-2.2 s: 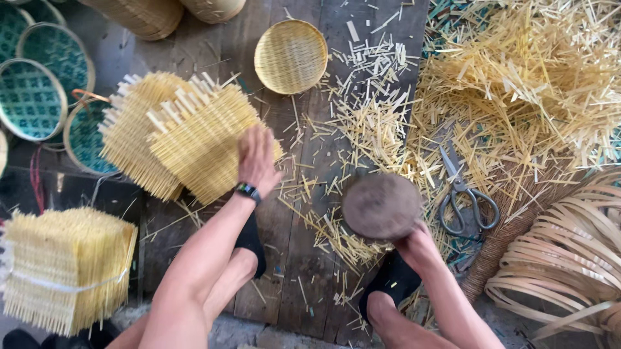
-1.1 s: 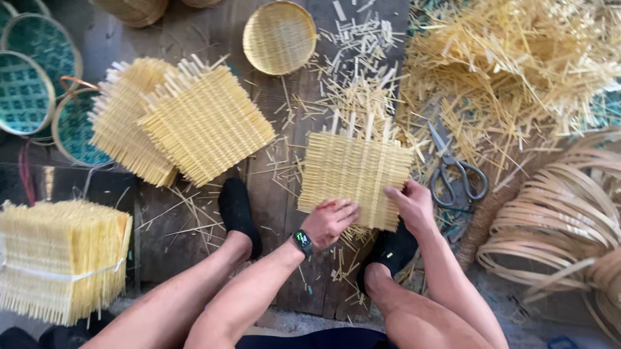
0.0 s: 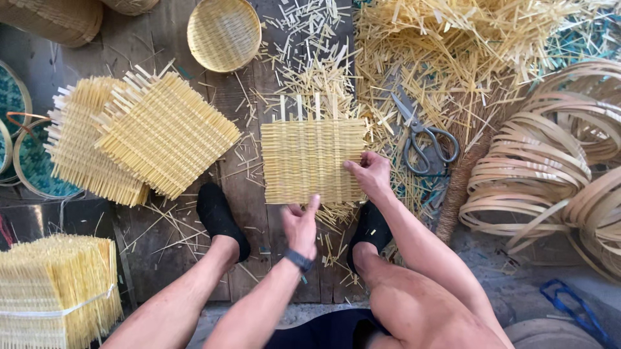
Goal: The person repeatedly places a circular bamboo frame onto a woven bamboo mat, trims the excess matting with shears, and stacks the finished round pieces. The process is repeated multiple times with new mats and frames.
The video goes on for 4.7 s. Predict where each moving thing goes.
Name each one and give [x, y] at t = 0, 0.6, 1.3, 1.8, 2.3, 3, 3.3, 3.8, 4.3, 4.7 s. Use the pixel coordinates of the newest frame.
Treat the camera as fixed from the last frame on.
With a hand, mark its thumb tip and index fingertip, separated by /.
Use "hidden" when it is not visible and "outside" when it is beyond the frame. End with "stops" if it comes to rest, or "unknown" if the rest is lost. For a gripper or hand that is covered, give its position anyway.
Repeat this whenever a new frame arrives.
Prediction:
woven bamboo mat: [313, 161] [315, 169] [312, 175] stops
circular bamboo frame: hidden hidden outside [420, 240] [324, 242] [322, 194] [312, 175] [309, 169] stops
left hand: [312, 196]/[299, 204] [304, 200]/[304, 198] [333, 223]/[334, 224] [346, 155]/[365, 162] [265, 158]/[288, 191] [274, 142]/[272, 161] [260, 147]/[263, 165] [268, 164]/[267, 158] [278, 171]/[273, 167] [280, 170]/[274, 165]
right hand: [347, 164]/[353, 162] [405, 162]/[416, 151] outside [473, 171]/[452, 172] [286, 199]/[286, 188] [356, 154]/[351, 178] [370, 145]/[369, 168] [346, 158]/[351, 152] stops

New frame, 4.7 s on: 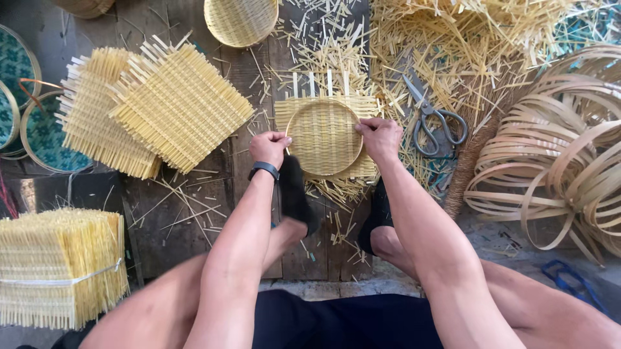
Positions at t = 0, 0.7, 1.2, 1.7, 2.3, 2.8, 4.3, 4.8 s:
round wooden mold with handle: hidden hidden hidden hidden hidden hidden [339, 100] [330, 139]
woven bamboo mat: [325, 138] [325, 138] [336, 124] [336, 122] [337, 124] [338, 124] [358, 90] [334, 136]
circular bamboo frame: [324, 138] [326, 141] [335, 135] [336, 132] [337, 133] [337, 135] [341, 100] [330, 139]
left hand: [290, 140]/[284, 135] [291, 142]/[286, 138] [325, 109]/[326, 98] [324, 105]/[322, 97] [325, 106]/[324, 98] [324, 102]/[323, 100] [333, 129]/[328, 117] [287, 159]/[285, 148]
right hand: [358, 127]/[364, 122] [359, 129]/[365, 124] [315, 172]/[306, 137] [316, 168]/[309, 141] [314, 170]/[308, 141] [311, 167]/[305, 140] [461, 96]/[470, 98] [317, 165]/[309, 125]

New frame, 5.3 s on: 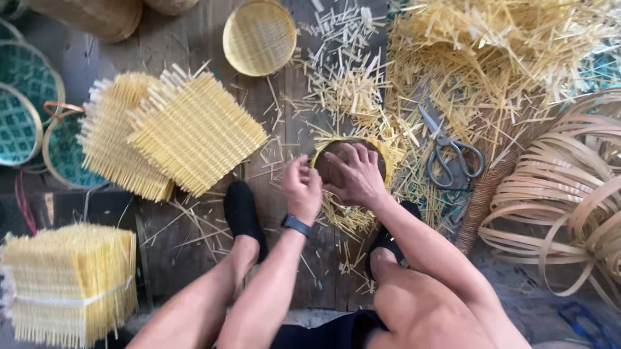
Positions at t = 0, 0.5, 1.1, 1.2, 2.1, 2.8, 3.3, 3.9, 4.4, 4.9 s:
large metal shears: [442, 142] [441, 148] [399, 161] [407, 164] [416, 160] [398, 151] [405, 156] [402, 157] [403, 159] [395, 156]
left hand: [312, 166]/[305, 155] [360, 194]/[351, 149] [371, 185]/[342, 147] [370, 189]/[345, 147] [370, 193]/[342, 151] [362, 190]/[346, 146] [362, 192]/[349, 147] [356, 196]/[353, 150] [363, 193]/[341, 149] [355, 200]/[360, 154]
right hand: [335, 186]/[332, 153] [444, 183]/[458, 168] [411, 179]/[427, 164] [414, 177]/[427, 163] [420, 166]/[432, 154] [402, 170]/[425, 146] [408, 169]/[429, 149] [407, 170]/[425, 154] [414, 165]/[426, 152] [407, 170]/[426, 150]

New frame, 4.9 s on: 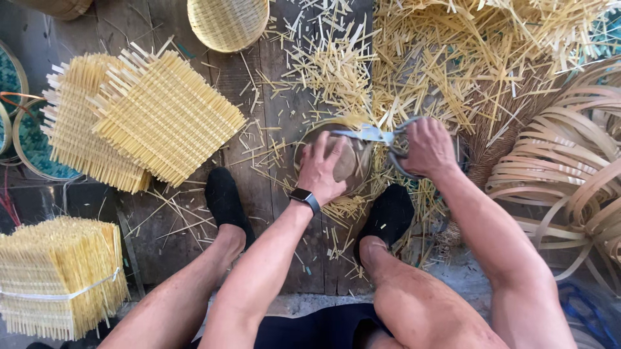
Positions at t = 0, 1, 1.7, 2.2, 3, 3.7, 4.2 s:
round wooden mold with handle: [335, 157] [341, 171] [346, 173] [344, 176] [344, 159] [352, 173] [413, 161]
woven bamboo mat: [335, 156] hidden hidden hidden hidden [349, 166] [310, 152]
circular bamboo frame: [335, 157] [341, 171] [346, 173] [344, 177] [345, 161] [350, 168] [310, 152]
large metal shears: [385, 137] [444, 115] [437, 112] stops
left hand: [341, 184]/[344, 137] [331, 149]/[316, 141] [337, 144]/[333, 136] [311, 186]/[311, 186] [333, 188]/[332, 189] [321, 166]/[327, 164] [277, 172]/[286, 167]
right hand: [397, 152]/[418, 130] [422, 149]/[447, 135] [375, 150]/[378, 149] [375, 179]/[375, 173] [374, 175]/[372, 174] [338, 198]/[368, 159] [418, 180]/[436, 145]

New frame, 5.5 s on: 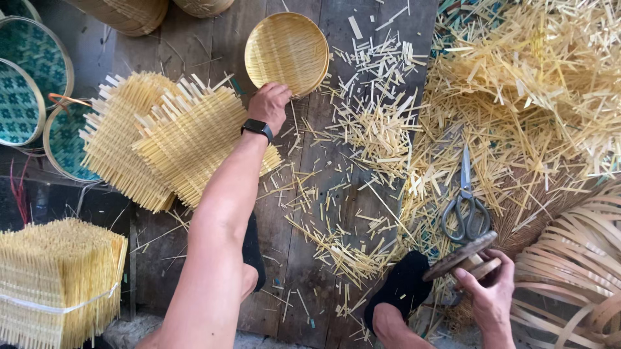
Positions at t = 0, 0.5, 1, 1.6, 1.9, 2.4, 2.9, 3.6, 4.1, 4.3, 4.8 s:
round wooden mold with handle: [463, 258] [371, 227] [347, 214] [347, 214] [347, 214] [347, 214] [347, 214] hidden hidden hidden hidden
woven bamboo mat: [199, 143] [199, 143] [199, 143] [199, 143] [199, 143] [205, 142] [194, 127] [355, 199] [357, 190] [355, 191] [375, 216]
left hand: [281, 98]/[289, 92] [344, 203]/[339, 195] [262, 114]/[256, 111] [237, 57]/[242, 53] [233, 52]/[238, 46] [233, 175]/[227, 137] [220, 160]/[224, 149] [317, 194]/[312, 185] [320, 192]/[314, 177] [314, 187]/[301, 171] [321, 190]/[306, 168]
right hand: [460, 272]/[487, 251] [418, 226]/[395, 219] [409, 209]/[414, 199] [316, 53]/[323, 52] [314, 53]/[319, 51] [413, 227]/[419, 209] [445, 276]/[442, 265] [394, 210]/[399, 201] [537, 275]/[555, 273] outside outside

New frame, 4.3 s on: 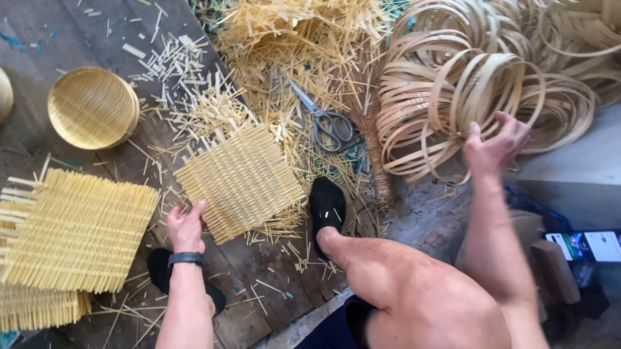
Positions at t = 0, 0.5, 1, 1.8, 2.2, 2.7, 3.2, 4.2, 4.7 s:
circular bamboo frame: [508, 99] [517, 101] [290, 183] [197, 142] [238, 188] [244, 194] [224, 181] [244, 179] [249, 175]
left hand: [202, 204]/[186, 200] [187, 199]/[160, 192] [243, 153]/[256, 153] [141, 181]/[165, 181] [153, 178]/[177, 181] [176, 172]/[180, 195] [168, 184]/[178, 190] [212, 194]/[207, 192] [216, 190]/[211, 188]
right hand: [470, 128]/[488, 119] [502, 137]/[500, 133] [311, 145]/[301, 120] [259, 99]/[249, 122] [260, 113]/[281, 142] [255, 137]/[285, 156] [259, 146]/[259, 155] [272, 160]/[275, 154] [276, 158]/[280, 151]

